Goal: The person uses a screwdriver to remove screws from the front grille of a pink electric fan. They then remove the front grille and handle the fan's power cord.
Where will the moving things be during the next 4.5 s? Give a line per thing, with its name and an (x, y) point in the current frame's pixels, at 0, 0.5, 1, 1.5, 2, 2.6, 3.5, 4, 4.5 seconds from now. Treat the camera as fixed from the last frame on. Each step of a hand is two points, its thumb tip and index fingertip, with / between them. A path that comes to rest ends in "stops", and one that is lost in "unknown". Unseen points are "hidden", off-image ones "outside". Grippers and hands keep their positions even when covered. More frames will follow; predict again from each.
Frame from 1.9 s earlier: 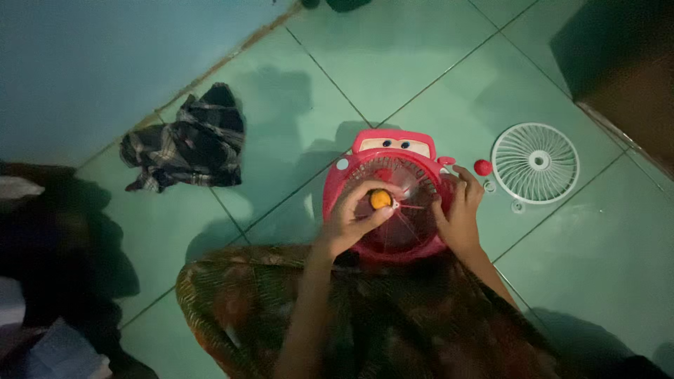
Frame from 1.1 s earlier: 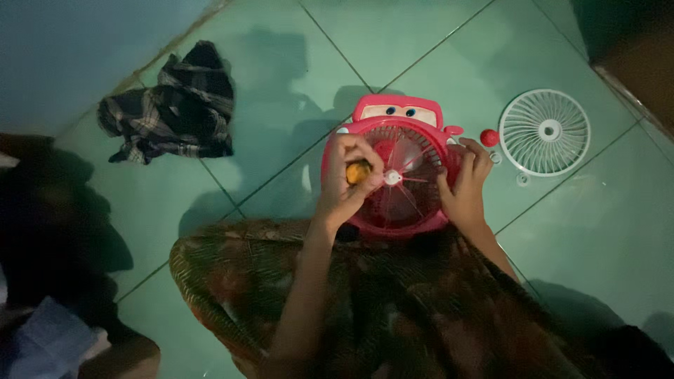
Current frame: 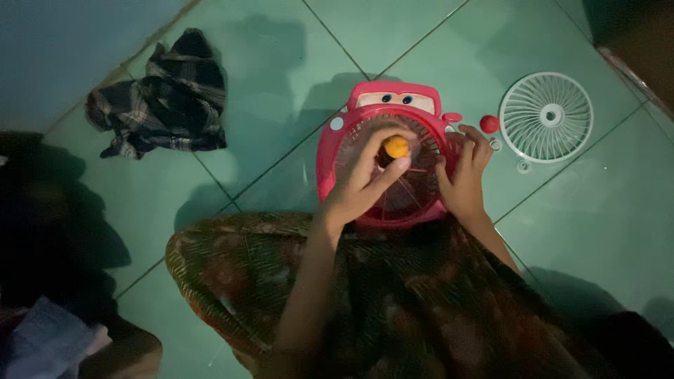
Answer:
yellow and black screwdriver: (394, 149) (370, 147) (352, 158) (369, 148) (372, 138) (373, 152) (358, 161) (383, 154) (376, 154)
left hand: (404, 164)/(403, 139) (372, 154)/(382, 127) (375, 159)/(345, 145) (378, 168)/(372, 138) (380, 142)/(394, 120) (380, 153)/(389, 130) (388, 172)/(355, 147) (399, 171)/(391, 135) (412, 158)/(389, 139)
right hand: (440, 160)/(451, 136) (441, 162)/(453, 136) (441, 166)/(452, 134) (442, 167)/(453, 132) (434, 167)/(432, 143) (433, 166)/(435, 138) stops

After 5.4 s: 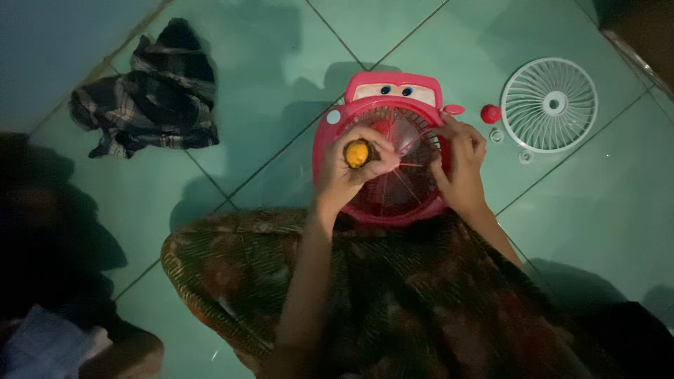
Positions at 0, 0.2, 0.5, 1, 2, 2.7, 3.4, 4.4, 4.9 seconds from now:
yellow and black screwdriver: (358, 154) (349, 141) (335, 139) (365, 147) (362, 159) (369, 151) (367, 143) (370, 165) (380, 147)
left hand: (390, 164)/(386, 146) (345, 138)/(359, 129) (343, 142)/(335, 120) (378, 158)/(379, 126) (402, 151)/(386, 139) (388, 164)/(365, 140) (382, 142)/(389, 130) (372, 168)/(397, 133) (405, 150)/(383, 135)

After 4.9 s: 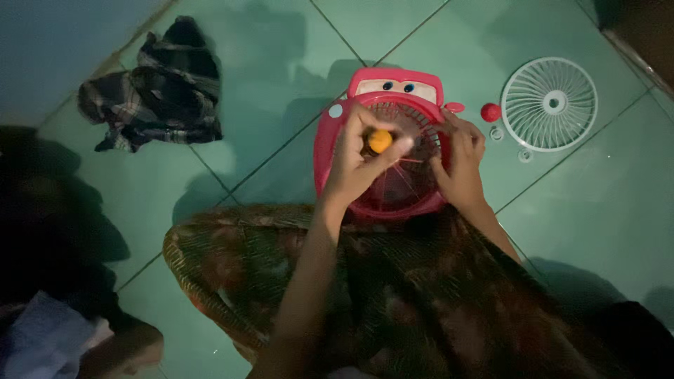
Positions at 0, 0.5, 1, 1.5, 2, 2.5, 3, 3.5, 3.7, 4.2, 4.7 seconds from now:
yellow and black screwdriver: (380, 141) (364, 132) (369, 161) (371, 145) (358, 140) (352, 144) (381, 156) (351, 150) (350, 140) (375, 155) (366, 152)
left hand: (405, 145)/(384, 129) (373, 146)/(374, 113) (393, 170)/(369, 150) (370, 150)/(387, 127) (349, 138)/(367, 120) (367, 146)/(361, 128) (397, 169)/(393, 139) (357, 146)/(367, 141) (342, 136)/(359, 125) (395, 167)/(368, 146) (354, 142)/(385, 132)
right hand: (435, 157)/(443, 116) (433, 157)/(441, 119) (432, 159)/(432, 134) (434, 160)/(434, 135) (431, 163)/(435, 156) (409, 175)/(422, 151) (415, 174)/(419, 163) (412, 173)/(417, 163) (410, 179)/(410, 164) (402, 179)/(412, 135) (412, 173)/(406, 140)

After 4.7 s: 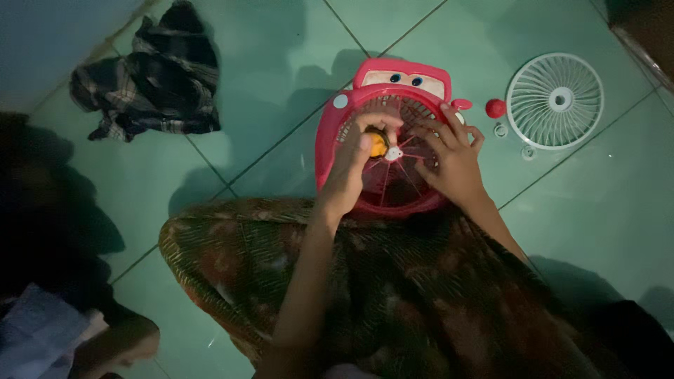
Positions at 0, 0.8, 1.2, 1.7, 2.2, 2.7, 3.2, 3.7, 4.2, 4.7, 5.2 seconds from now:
yellow and black screwdriver: (376, 144) (380, 121) (379, 132) (396, 141) (378, 140) (376, 153) (372, 152) (389, 126) (369, 139) (387, 135) (398, 121)
left hand: (365, 134)/(396, 124) (371, 118)/(400, 103) (399, 140)/(381, 115) (408, 157)/(408, 124) (370, 144)/(390, 130) (417, 162)/(408, 131) (363, 149)/(377, 127) (388, 128)/(404, 108) (407, 134)/(373, 106) (411, 145)/(386, 109) (382, 128)/(394, 103)
right hand: (419, 167)/(414, 133) (423, 172)/(422, 133) (421, 168)/(422, 131) (426, 164)/(423, 123) (420, 174)/(428, 125) (408, 171)/(416, 145) (405, 165)/(424, 155) (402, 164)/(427, 138) (409, 164)/(428, 142) (410, 163)/(425, 139) (413, 160)/(430, 139)

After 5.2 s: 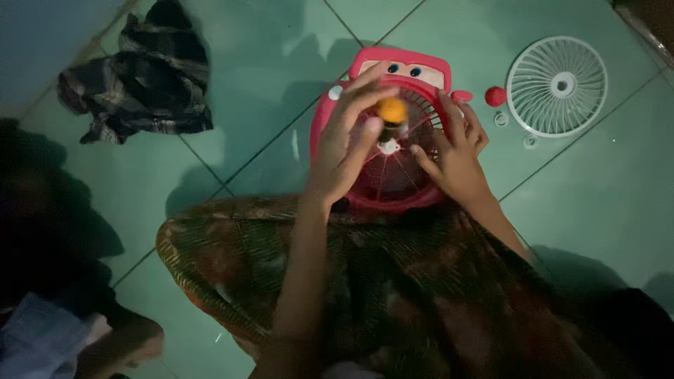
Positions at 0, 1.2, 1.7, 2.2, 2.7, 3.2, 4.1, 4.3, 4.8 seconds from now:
yellow and black screwdriver: (392, 116) (374, 121) (372, 107) (397, 122) (365, 128) (385, 106) (388, 110) (377, 134) (392, 126)
left hand: (375, 124)/(387, 96) (409, 123)/(396, 103) (370, 114)/(388, 85) (414, 140)/(419, 102) (409, 132)/(397, 116) (394, 124)/(391, 93) (401, 129)/(395, 93) (417, 143)/(387, 107) (409, 144)/(407, 113)
right hand: (412, 152)/(428, 129) (403, 162)/(418, 127) (404, 165)/(421, 153) (404, 161)/(417, 125) (411, 154)/(426, 137) (412, 156)/(428, 138) (413, 153)/(429, 137) (414, 161)/(423, 129) (417, 152)/(420, 135)

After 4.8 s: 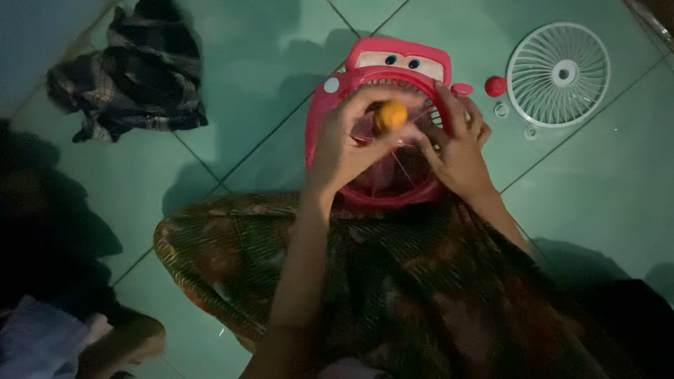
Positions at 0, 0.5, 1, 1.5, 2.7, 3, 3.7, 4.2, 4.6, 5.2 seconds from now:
yellow and black screwdriver: (390, 117) (371, 113) (393, 112) (379, 108) (359, 121) (363, 117) (369, 120) (364, 106) (374, 118) (376, 113)
left hand: (408, 136)/(406, 103) (388, 111)/(399, 109) (408, 130)/(394, 95) (384, 108)/(406, 94) (397, 121)/(395, 97) (391, 119)/(393, 97) (375, 125)/(394, 103) (368, 102)/(389, 88) (393, 140)/(390, 109) (399, 136)/(388, 91)
right hand: (416, 143)/(420, 125) (414, 143)/(424, 121) (417, 143)/(427, 118) (407, 155)/(425, 119) (405, 152)/(424, 115) (409, 153)/(430, 128) (411, 151)/(428, 127) (409, 153)/(431, 126) (413, 154)/(433, 146) (411, 152)/(433, 132)

